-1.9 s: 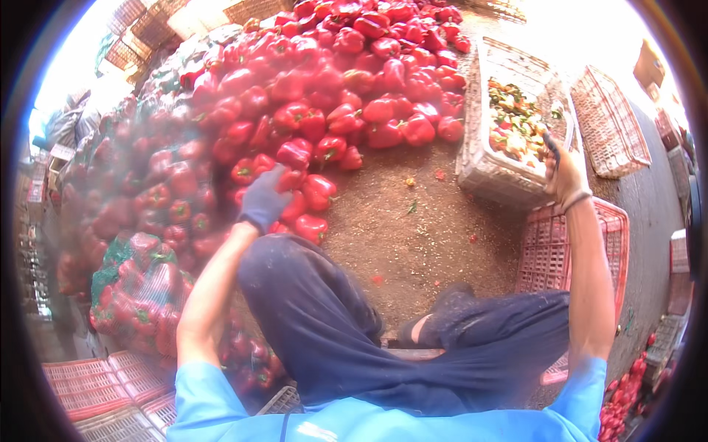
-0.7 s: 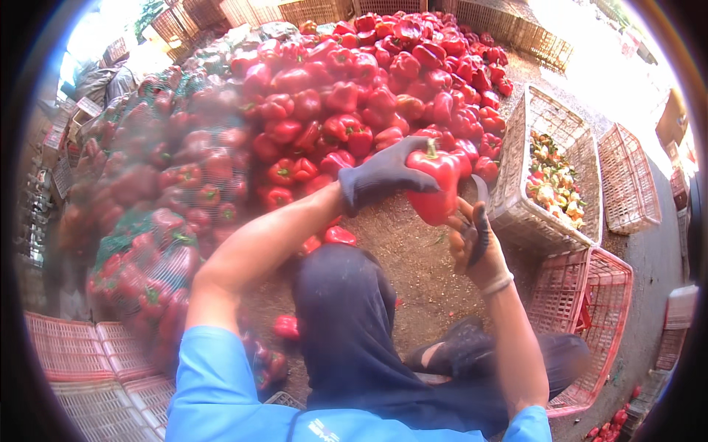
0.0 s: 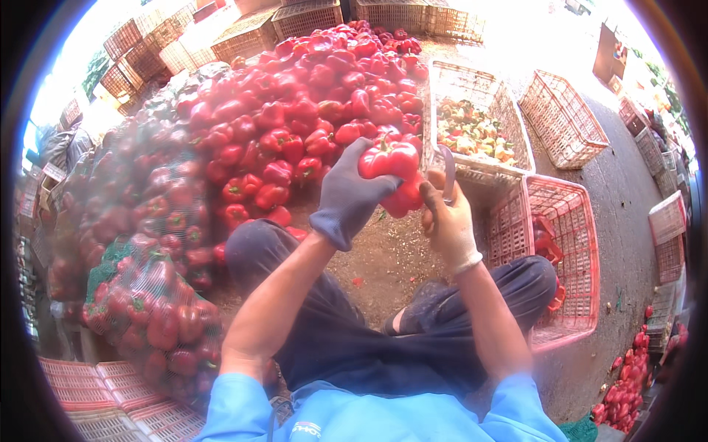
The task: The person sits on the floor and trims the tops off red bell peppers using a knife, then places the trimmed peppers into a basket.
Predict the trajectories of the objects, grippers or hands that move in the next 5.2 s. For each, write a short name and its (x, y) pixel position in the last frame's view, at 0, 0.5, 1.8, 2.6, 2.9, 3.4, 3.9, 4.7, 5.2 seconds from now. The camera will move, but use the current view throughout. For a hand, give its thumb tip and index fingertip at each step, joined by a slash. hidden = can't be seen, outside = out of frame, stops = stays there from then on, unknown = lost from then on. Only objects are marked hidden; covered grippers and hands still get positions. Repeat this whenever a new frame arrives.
curved knife: (449, 177) (410, 192) (456, 169) (575, 200) (577, 208) (436, 181) (450, 184) (515, 190) (598, 226)
red bell pepper: (392, 173) (388, 184) (403, 211) (366, 164) (395, 185) (420, 209) (422, 211) (399, 209) (569, 205)
red pepper piece: hidden hidden (435, 208) (534, 199) (544, 239) hidden hidden hidden hidden
pale pepper core with stem: hidden hidden hidden hidden hidden hidden (445, 207) (488, 216) (561, 244)
left hand: (397, 178)/(374, 147) (393, 187)/(372, 163) (402, 200)/(397, 172) (346, 160)/(333, 126) (398, 190)/(378, 142) (417, 228)/(414, 173) (414, 222)/(416, 183) (401, 201)/(404, 195) (534, 170)/(513, 154)
right hand: (421, 188)/(423, 177) (412, 213)/(416, 182) (432, 191)/(426, 182) (554, 195)/(553, 193) (557, 214)/(558, 209) (421, 198)/(425, 214) (419, 211)/(430, 198) (508, 197)/(482, 207) (592, 234)/(556, 229)

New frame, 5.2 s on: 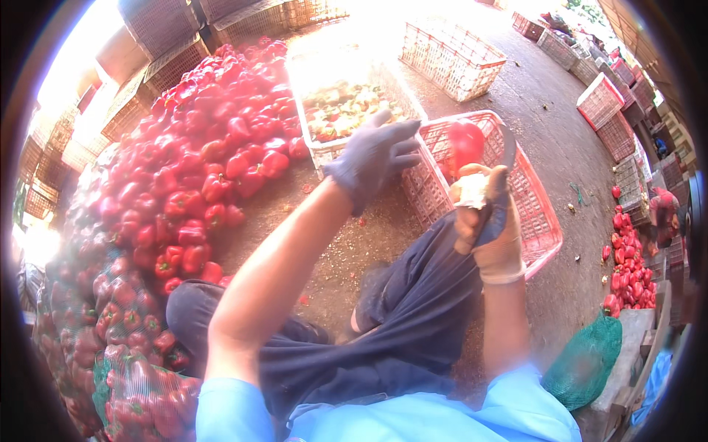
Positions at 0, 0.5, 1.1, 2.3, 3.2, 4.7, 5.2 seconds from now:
curved knife: (509, 152) (425, 102) (418, 102) (482, 174) (484, 150) (361, 104) (331, 115)
white crate of pepper scraps: (352, 108) (352, 108) (352, 108) (352, 108) (348, 130) (319, 231) (319, 231)
pink crate of cut peppers: (482, 186) (482, 186) (482, 186) (487, 193) (496, 184) (421, 120) (387, 104)
pale pepper core with stem: (471, 190) (419, 138) hidden hidden hidden hidden hidden
left hand: (411, 125)/(391, 116) (151, 201)/(162, 195) (204, 331)/(205, 326) (284, 164)/(284, 136) (331, 197)/(321, 193) (200, 260)/(200, 255) (202, 333)/(177, 321)
right hand: (504, 166)/(462, 175) (423, 98)/(418, 129) (410, 117)/(420, 119) (478, 180)/(490, 182) (478, 156)/(488, 161) (362, 108)/(369, 110) (328, 125)/(330, 124)

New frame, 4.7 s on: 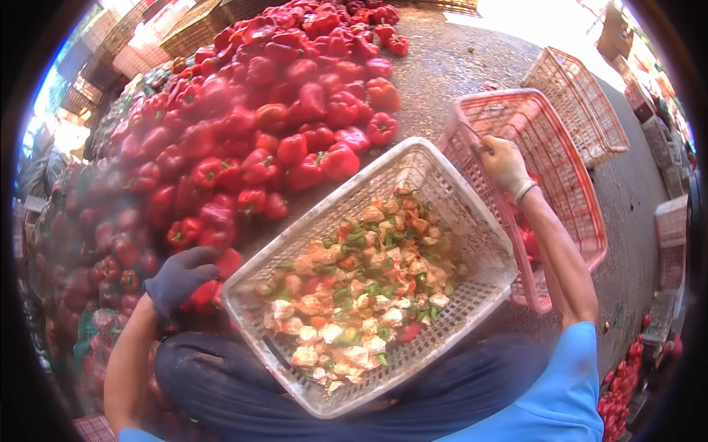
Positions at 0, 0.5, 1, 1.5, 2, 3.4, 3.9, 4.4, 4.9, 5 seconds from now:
curved knife: (477, 138) (443, 149) (328, 275) (326, 268) (270, 297) (340, 308) (349, 331) (329, 267) (381, 243) (387, 246)
pink crate of cut peppers: (531, 188) (503, 147) stops
red bell pepper: (202, 293) (202, 293) (208, 280) (171, 287) (225, 412) (287, 332) (243, 308) (299, 335) (310, 336) (313, 337)
left hand: (213, 270)/(214, 257) (199, 323)/(175, 300) (216, 291)/(202, 261) (177, 289)/(178, 254) (229, 434)/(224, 327) (296, 314)/(264, 279) (232, 282)/(228, 268) (291, 324)/(281, 284) (296, 348)/(280, 305) (290, 346)/(274, 303)
right hand: (477, 145)/(482, 148) (434, 162)/(435, 159) (324, 308)/(331, 295) (311, 291)/(317, 282) (255, 346)/(266, 308) (343, 335)/(346, 291) (355, 354)/(358, 325) (313, 315)/(322, 274) (356, 279)/(353, 269) (362, 276)/(354, 267)

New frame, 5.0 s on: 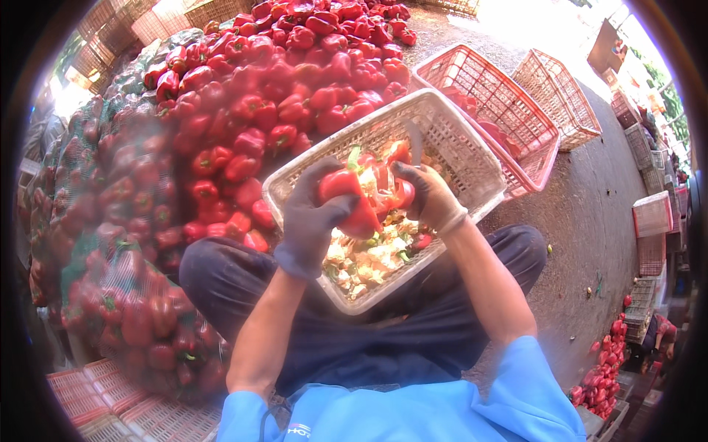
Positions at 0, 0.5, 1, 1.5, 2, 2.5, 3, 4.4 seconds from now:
curved knife: (415, 144) (419, 150) (377, 149) (384, 148) (393, 145) (409, 163) (408, 152) (457, 145)
red bell pepper: (365, 194) (359, 188) (367, 181) (361, 191) (356, 188) (330, 171) (355, 183) hidden
left hand: (348, 196)/(338, 161) (317, 176)/(326, 153) (364, 206)/(352, 157) (380, 220)/(362, 173) (354, 198)/(345, 169) (324, 179)/(315, 164) (335, 201)/(341, 191) (250, 168)/(243, 160)
right hand: (396, 164)/(386, 165) (400, 168)/(400, 174) (363, 166)/(364, 186) (367, 182)/(379, 192) (376, 173)/(380, 180) (397, 189)/(400, 184) (387, 181)/(393, 172) (444, 168)/(444, 165)

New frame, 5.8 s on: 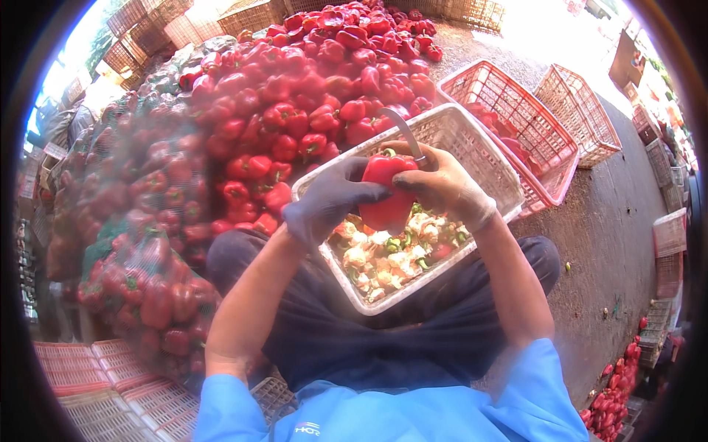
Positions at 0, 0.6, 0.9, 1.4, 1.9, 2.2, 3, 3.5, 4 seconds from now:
curved knife: (409, 138) (396, 175) (395, 168) (404, 185) (421, 161) (533, 124) (413, 154) (410, 155) (404, 193)
red bell pepper: (388, 190) (368, 178) (363, 171) (336, 152) (370, 188) (386, 200) (391, 193) (390, 193) (382, 194)
red pepper piece: hidden hidden hidden hidden (409, 175) (517, 120) hidden hidden hidden
left hand: (390, 189)/(398, 163) (371, 176)/(362, 164) (369, 167)/(358, 160) (331, 148)/(330, 144) (363, 173)/(382, 166) (393, 195)/(397, 178) (386, 201)/(389, 183) (385, 197)/(389, 182) (376, 199)/(380, 189)
right hand: (397, 179)/(392, 146) (389, 200)/(386, 169) (386, 197)/(380, 173) (393, 205)/(390, 202) (418, 176)/(416, 177) (521, 124)/(535, 124) (396, 181)/(401, 186) (397, 183)/(403, 190) (383, 203)/(393, 187)

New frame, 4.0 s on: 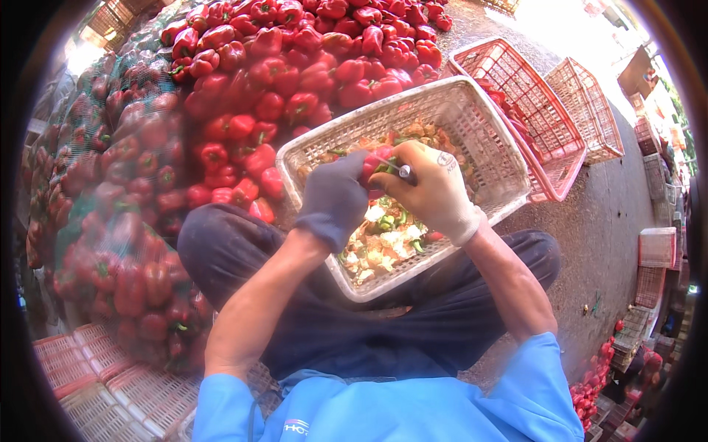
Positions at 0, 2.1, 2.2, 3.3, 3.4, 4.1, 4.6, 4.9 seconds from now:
curved knife: (405, 170) (496, 158) (485, 150) (428, 127) (438, 131) (382, 192) (418, 130) (441, 118)
red bell pepper: (240, 127) (244, 122) (238, 117) (381, 168) (375, 162) (325, 127) (383, 171) (394, 170)
left hand: (372, 174)/(377, 163) (247, 123)/(234, 110) (245, 114)/(232, 105) (386, 165)/(374, 144) (378, 159)/(368, 140) (330, 121)/(317, 112) (385, 170)/(377, 143) (386, 176)/(386, 142)
right hand: (380, 180)/(393, 162) (484, 176)/(478, 177) (471, 170)/(464, 172) (400, 145)/(405, 137) (412, 155)/(415, 138) (387, 210)/(387, 186) (392, 162)/(390, 140) (418, 144)/(410, 150)

